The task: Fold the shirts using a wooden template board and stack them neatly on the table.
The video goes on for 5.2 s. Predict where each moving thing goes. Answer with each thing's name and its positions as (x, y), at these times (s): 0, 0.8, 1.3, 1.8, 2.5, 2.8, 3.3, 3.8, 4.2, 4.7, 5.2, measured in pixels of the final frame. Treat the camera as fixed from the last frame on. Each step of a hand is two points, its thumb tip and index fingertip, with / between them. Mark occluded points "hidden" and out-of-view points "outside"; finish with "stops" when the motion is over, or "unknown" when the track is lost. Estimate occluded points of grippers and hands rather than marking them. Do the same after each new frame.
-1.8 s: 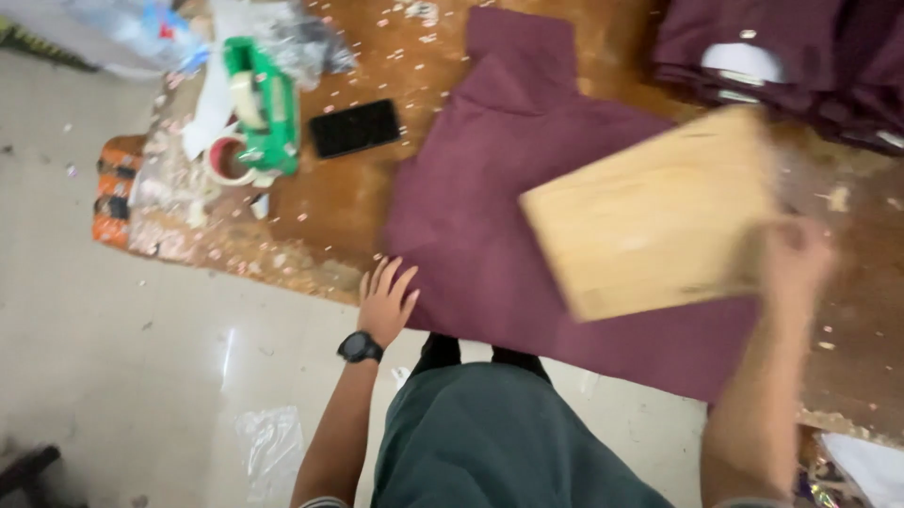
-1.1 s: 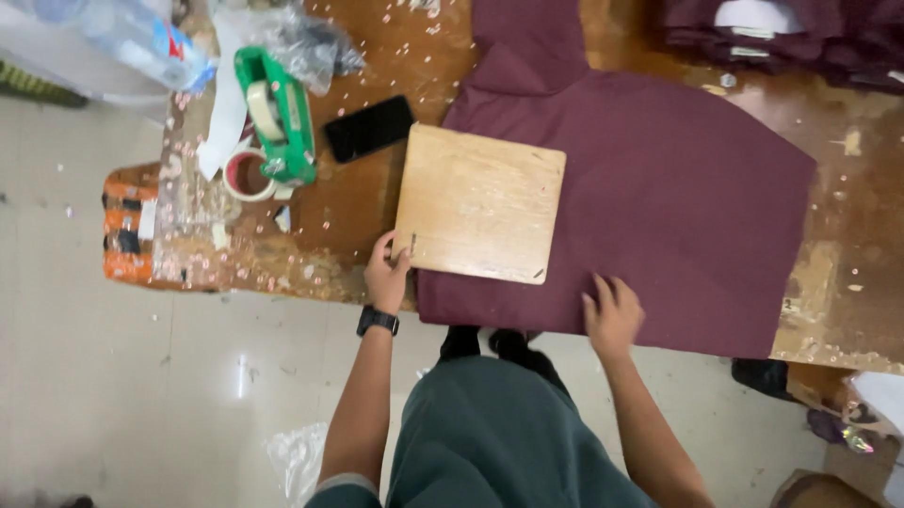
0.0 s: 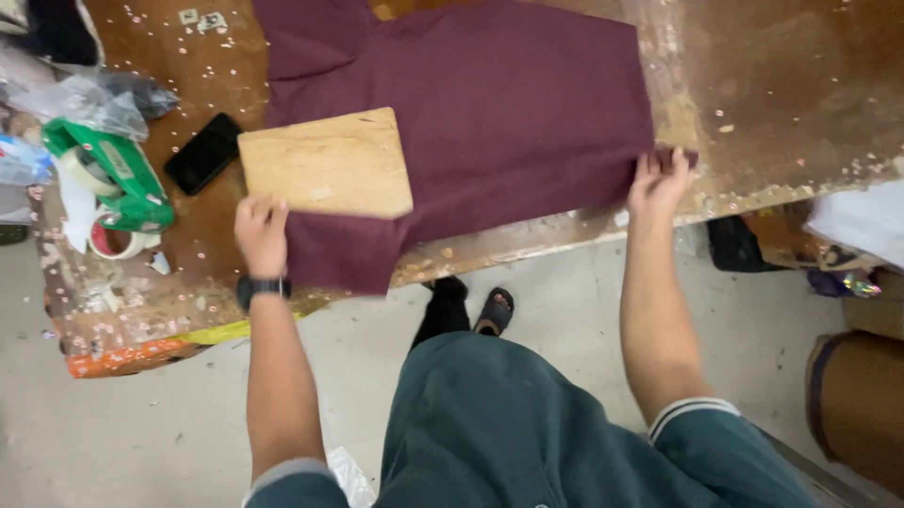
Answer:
maroon shirt: (466, 127) (451, 112) (451, 98) (461, 151) (465, 176) (465, 176) (454, 176) (427, 185) (414, 187) (351, 204) (329, 220)
wooden template board: (328, 172) (328, 172) (328, 172) (328, 172) (328, 172) (328, 172) (328, 172) (328, 172) (328, 172) (328, 172) (280, 223)
left hand: (283, 204)/(261, 195) (329, 122)/(320, 113) (294, 51)/(279, 45) (302, 181)/(297, 182) (378, 180)/(376, 168) (415, 178)/(407, 162) (635, 209)/(635, 164) (553, 204)/(551, 202) (503, 222)/(475, 236) (412, 228)/(411, 220) (311, 275)/(316, 291)
right hand: (676, 146)/(686, 155) (593, 56)/(614, 36) outside (658, 101)/(653, 84) (532, 152)/(535, 125) (537, 130)/(538, 100) (632, 79)/(640, 56) (527, 98)/(520, 84) (572, 155)/(548, 159) (362, 188)/(361, 175) (297, 168)/(298, 145)

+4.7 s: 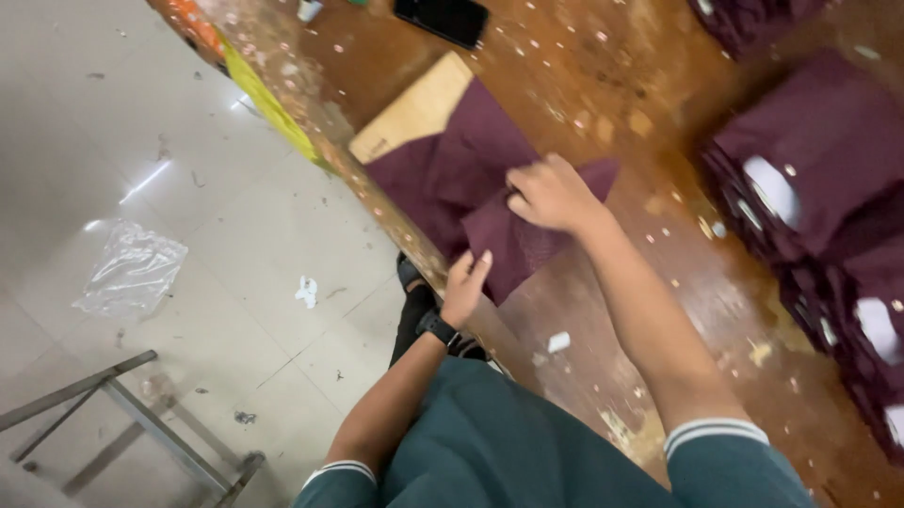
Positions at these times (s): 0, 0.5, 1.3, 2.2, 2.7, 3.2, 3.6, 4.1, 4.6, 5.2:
maroon shirt: (480, 190) (450, 174) (508, 187) (507, 185) (516, 160) outside outside outside stops
wooden template board: (414, 110) (412, 114) (517, 279) (651, 344) (688, 325) stops
left hand: (484, 257)/(488, 249) (385, 176)/(367, 183) (439, 268)/(450, 257) (460, 239)/(447, 236) (468, 166)/(455, 156) outside outside (503, 172)/(522, 162) (356, 332)/(355, 310) outside
right hand: (509, 203)/(518, 194) (480, 114)/(499, 104) (567, 298)/(571, 292) (695, 396)/(706, 400) (563, 170)/(584, 179) outside outside (485, 214)/(502, 191) (373, 322)/(368, 300) (110, 479)/(103, 472)

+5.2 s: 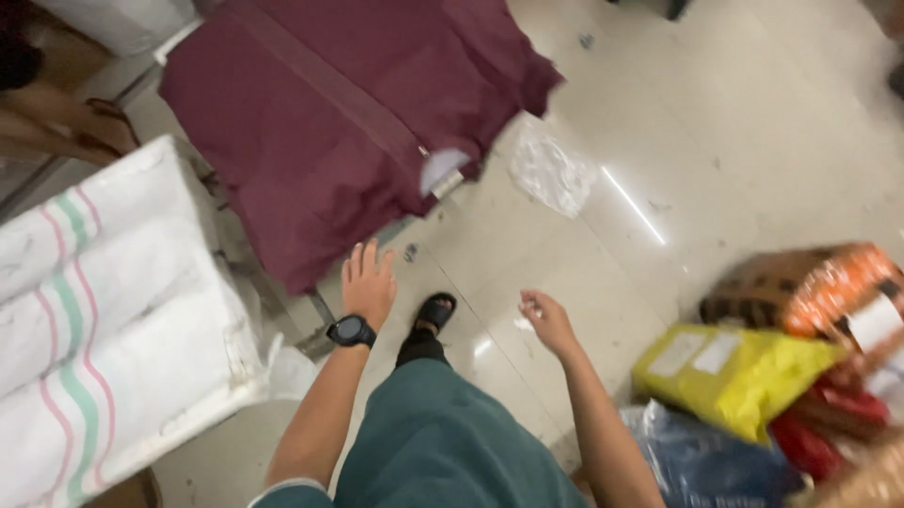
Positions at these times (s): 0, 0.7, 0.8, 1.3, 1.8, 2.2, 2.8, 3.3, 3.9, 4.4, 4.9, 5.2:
maroon shirt: (346, 106) (370, 130) (395, 140) (608, 472) outside outside outside outside outside outside outside outside
left hand: (389, 280)/(389, 253) (403, 249)/(405, 247) (479, 263)/(473, 259) outside outside outside outside outside outside outside outside outside
right hand: (523, 308)/(522, 295) (557, 192)/(555, 191) (596, 304)/(614, 303) outside outside outside outside outside outside outside outside outside

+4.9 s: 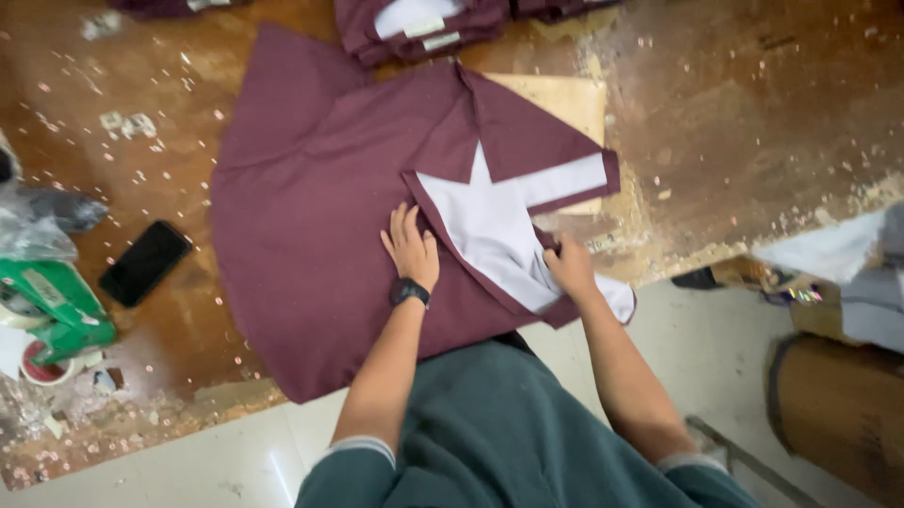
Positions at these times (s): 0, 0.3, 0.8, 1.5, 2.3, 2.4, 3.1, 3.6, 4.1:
maroon shirt: (395, 223) (400, 213) (407, 207) (409, 225) (387, 234) (388, 234) (383, 237) (384, 235) (384, 229)
left hand: (431, 230)/(419, 207) (540, 210)/(545, 193) (546, 202)/(549, 196) (541, 235)/(543, 220) (529, 245)/(533, 247) (530, 248)/(534, 250) (529, 257)/(528, 255) (519, 261)/(522, 259) (519, 255)/(517, 258)
right hand: (547, 250)/(553, 241) (560, 230)/(563, 221) (568, 222)/(568, 213) (550, 235)/(552, 232) (535, 268)/(542, 262) (531, 271)/(540, 265) (513, 279)/(520, 279) (512, 277)/(510, 275) (521, 267)/(519, 268)

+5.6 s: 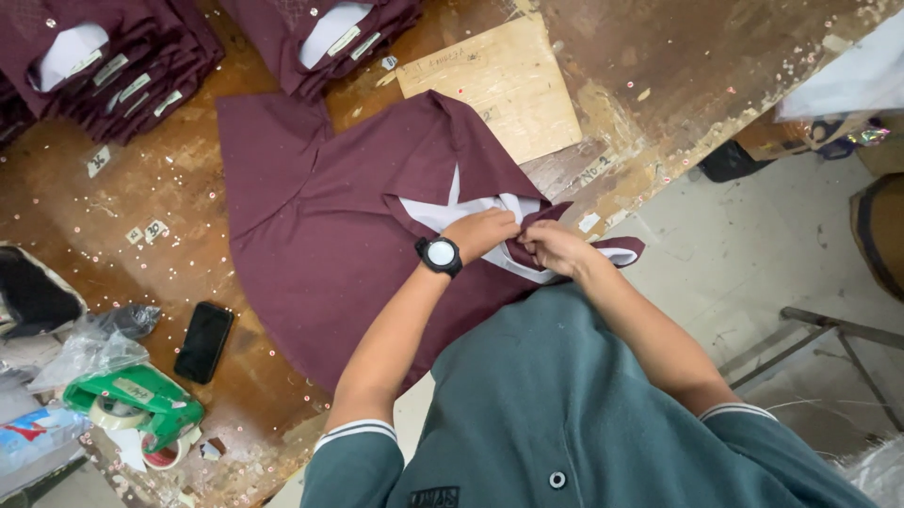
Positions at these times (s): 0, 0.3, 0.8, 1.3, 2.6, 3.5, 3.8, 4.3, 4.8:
left hand: (514, 232)/(511, 233) (513, 234)/(513, 231) (513, 224)/(519, 221) (512, 221)/(512, 217) (498, 185)/(496, 182) (474, 235)/(466, 241) (477, 230)/(466, 244) (478, 228)/(469, 244) (487, 240)/(477, 262)
right hand: (520, 240)/(529, 238) (516, 239)/(527, 238) (517, 231)/(521, 231) (509, 233)/(515, 232) (513, 216)/(513, 218) (488, 227)/(487, 226) (485, 224)/(484, 223) (483, 220)/(483, 217) (489, 227)/(493, 225)

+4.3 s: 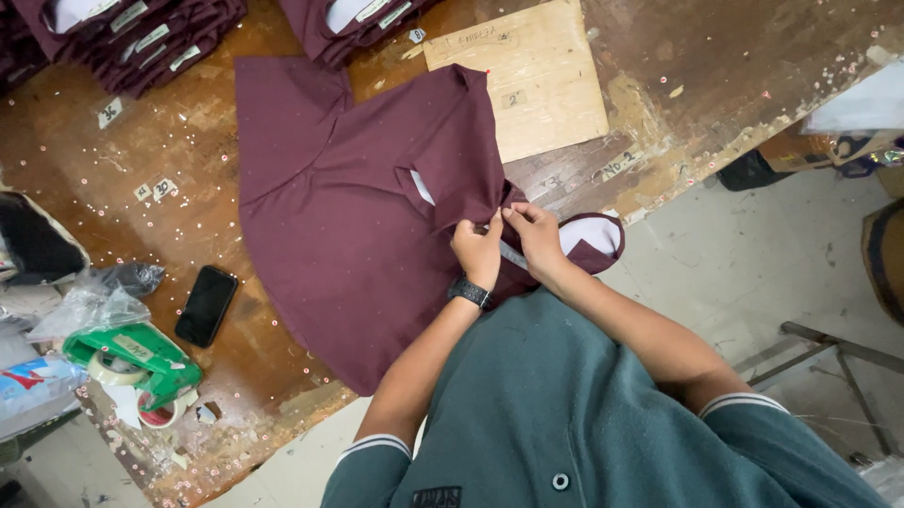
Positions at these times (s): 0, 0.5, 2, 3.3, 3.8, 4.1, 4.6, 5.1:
maroon shirt: (393, 214) (393, 222) (393, 226) (392, 221) (393, 221) (391, 221) (409, 215) (432, 193)
left hand: (499, 215)/(487, 231) (505, 228)/(493, 249) (542, 194)/(535, 199) (535, 199)/(539, 197) (543, 192)/(547, 189) (535, 186)/(542, 169) (499, 221)/(512, 187) (621, 53)/(624, 5)
right hand: (504, 207)/(504, 203) (509, 215)/(512, 213) (549, 197)/(549, 194) (547, 204)/(545, 192) (553, 194)/(552, 188) (555, 196)/(567, 176) (599, 177)/(592, 142) (588, 182)/(592, 184)

